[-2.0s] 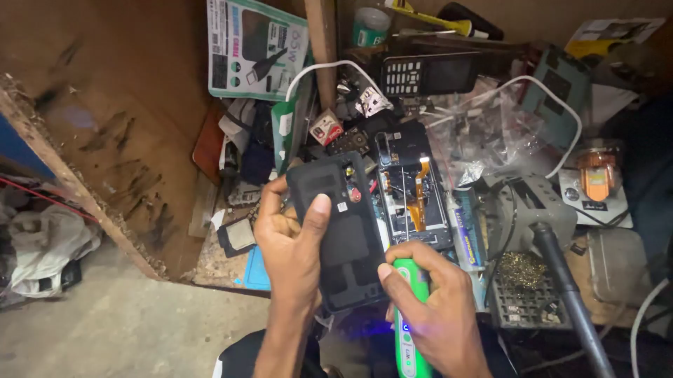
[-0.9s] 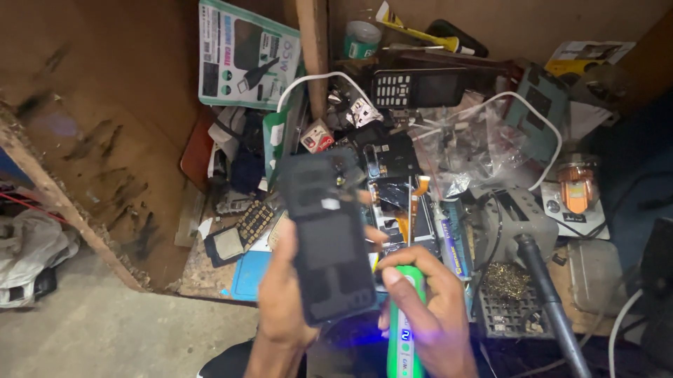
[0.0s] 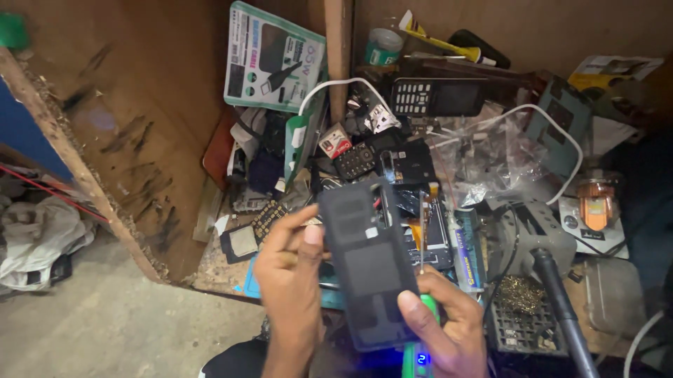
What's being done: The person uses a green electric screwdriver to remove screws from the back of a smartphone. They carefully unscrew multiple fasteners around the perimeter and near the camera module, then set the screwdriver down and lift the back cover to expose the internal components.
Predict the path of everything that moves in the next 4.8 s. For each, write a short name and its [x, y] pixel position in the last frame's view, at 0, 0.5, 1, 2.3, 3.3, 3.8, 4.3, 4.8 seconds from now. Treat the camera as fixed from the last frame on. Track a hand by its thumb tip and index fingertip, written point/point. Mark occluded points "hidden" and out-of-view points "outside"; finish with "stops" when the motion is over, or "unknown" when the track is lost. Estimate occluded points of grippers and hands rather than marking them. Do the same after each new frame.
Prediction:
black phone back cover: [371, 264] [368, 236] [258, 233] [265, 230] stops
opened smartphone with orange flex cable: [416, 200] [416, 200] [416, 200] [416, 200] [367, 193] [370, 233] [361, 264] [362, 212]
green electric screwdriver: [423, 336] [416, 319] [413, 321] [419, 330] [423, 320] [424, 332] [424, 330] [427, 326]
left hand: [313, 225]/[318, 208] [353, 257]/[339, 233] [263, 253]/[235, 224] [393, 207]/[375, 204] [343, 223]/[316, 187] [278, 228]/[318, 218] [292, 225]/[323, 227] [307, 233]/[321, 211]
right hand: [402, 300]/[392, 295] [419, 285]/[402, 276] [420, 286]/[397, 278] [430, 300]/[404, 288] [435, 283]/[423, 265] [430, 291]/[415, 262] [447, 276]/[424, 269] [434, 293]/[425, 268]

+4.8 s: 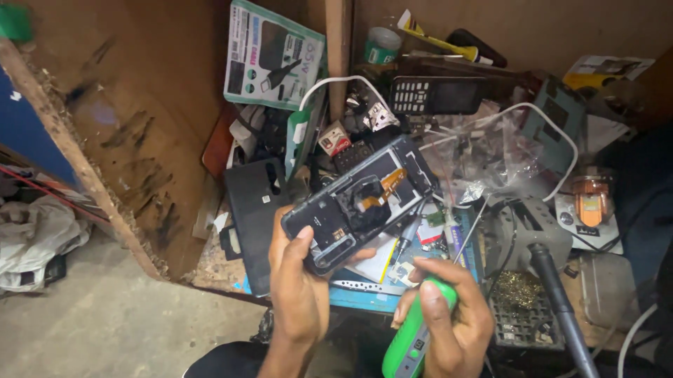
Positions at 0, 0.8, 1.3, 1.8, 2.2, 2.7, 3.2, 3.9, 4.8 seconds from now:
opened smartphone with orange flex cable: [360, 206] [387, 222] [392, 227] [390, 223] [384, 224] [390, 236] [388, 232] [376, 225] [359, 215]
green electric screwdriver: [423, 320] [420, 311] [434, 309] [428, 312] [398, 321] [420, 304] [415, 300] [434, 362] [442, 321]
left hand: [304, 228]/[318, 206] [335, 239]/[343, 218] [338, 241]/[350, 222] [340, 238]/[344, 211] [357, 236]/[340, 205] [344, 243]/[350, 210] [346, 235]/[351, 204] [363, 241]/[341, 211] [353, 230]/[326, 203]
right hand: [430, 287]/[421, 264] [406, 293]/[458, 228] [416, 284]/[445, 234] [404, 289]/[435, 233] [369, 315]/[393, 252] [393, 279]/[398, 229] [388, 275]/[389, 241] [421, 354]/[410, 291] [417, 301]/[445, 228]

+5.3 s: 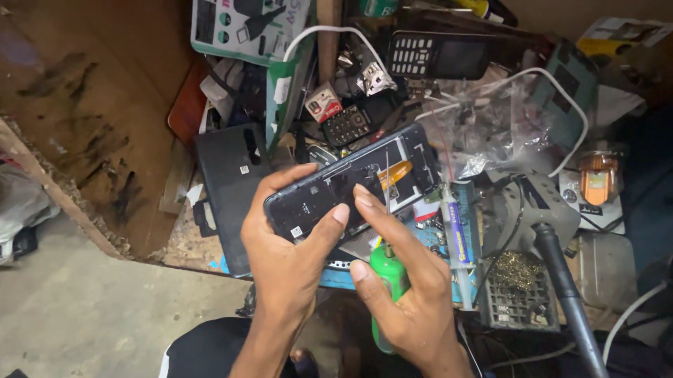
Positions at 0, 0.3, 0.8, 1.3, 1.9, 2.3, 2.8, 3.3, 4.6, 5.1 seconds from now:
opened smartphone with orange flex cable: [353, 189] [352, 195] [351, 191] [345, 193] [351, 194] [354, 195] [351, 194] [347, 192] [336, 183] [343, 181]
green electric screwdriver: [388, 281] [409, 285] [418, 292] [391, 306] [402, 306] [400, 305] [393, 303] [389, 307] [376, 301] [388, 301]
left hand: [344, 212]/[313, 174] [344, 212]/[317, 178] [351, 209]/[319, 178] [339, 204]/[311, 178] [345, 205]/[323, 176] [348, 204]/[325, 176] [345, 204]/[322, 177] [342, 202]/[321, 171] [330, 191]/[313, 160] [339, 193]/[319, 159]
right hand: [359, 264]/[366, 203] [401, 261]/[459, 183] [412, 281]/[439, 190] [383, 296]/[373, 227] [406, 292]/[388, 222] [399, 293]/[388, 221] [392, 290]/[379, 221] [384, 296]/[376, 222] [374, 282]/[370, 215] [386, 282]/[373, 214]

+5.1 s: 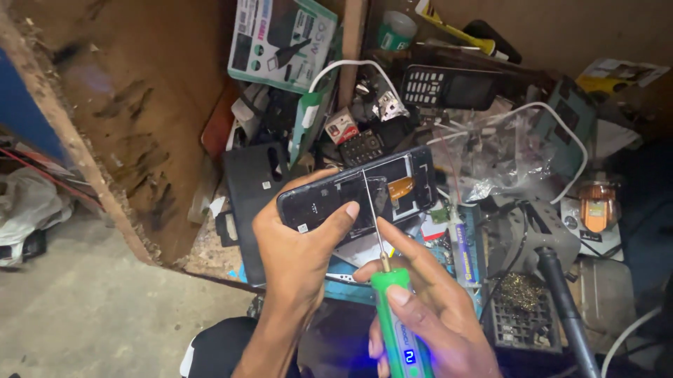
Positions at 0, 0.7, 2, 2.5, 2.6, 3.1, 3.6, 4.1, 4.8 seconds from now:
green electric screwdriver: [397, 310] [403, 308] [396, 310] [392, 312] [381, 317] [377, 318] [372, 321] [367, 323] [376, 318]
left hand: [354, 208]/[336, 177] [369, 208]/[350, 176] [350, 207]/[337, 179] stops
right hand: [397, 291]/[384, 228] [404, 296]/[392, 231] [399, 290]/[380, 236] [396, 293]/[372, 242] [389, 301]/[363, 250] [384, 303]/[357, 256] [379, 304]/[352, 261] [375, 308]/[347, 267] [385, 302]/[351, 259]

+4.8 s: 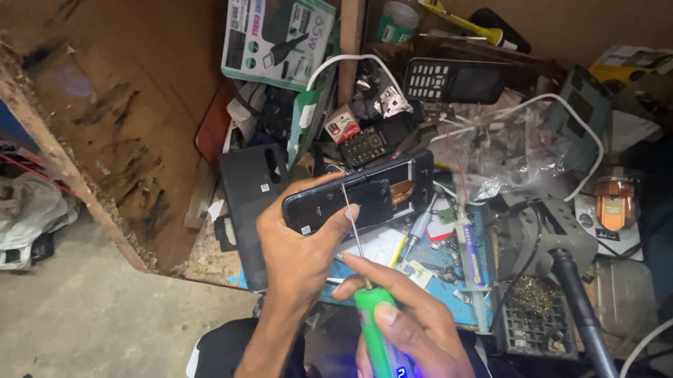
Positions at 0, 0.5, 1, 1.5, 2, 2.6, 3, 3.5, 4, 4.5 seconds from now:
green electric screwdriver: [381, 325] [382, 325] [402, 316] [424, 304] [434, 298] [433, 299] [429, 304] [390, 325] [362, 333] [350, 337]
right hand: [389, 310]/[355, 263] [390, 309]/[357, 265] [410, 301]/[375, 256] [434, 278]/[399, 238] [450, 276]/[418, 231] [447, 279]/[414, 238] [439, 280]/[407, 237] [399, 309]/[360, 267] [373, 327]/[334, 288] [366, 337]/[320, 297]

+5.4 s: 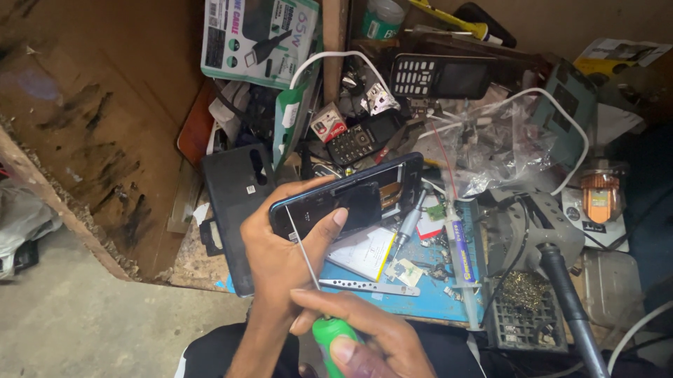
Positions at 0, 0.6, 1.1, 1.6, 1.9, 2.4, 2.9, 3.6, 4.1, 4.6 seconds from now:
green electric screwdriver: [335, 341] [337, 342] [341, 339] [346, 337] [362, 329] [374, 323] [366, 329] stops
right hand: [346, 340]/[306, 301] [346, 340]/[306, 298] [351, 339]/[311, 296] [359, 337]/[317, 295] [372, 324]/[337, 280] [382, 316]/[346, 273] [376, 323]/[342, 280] stops

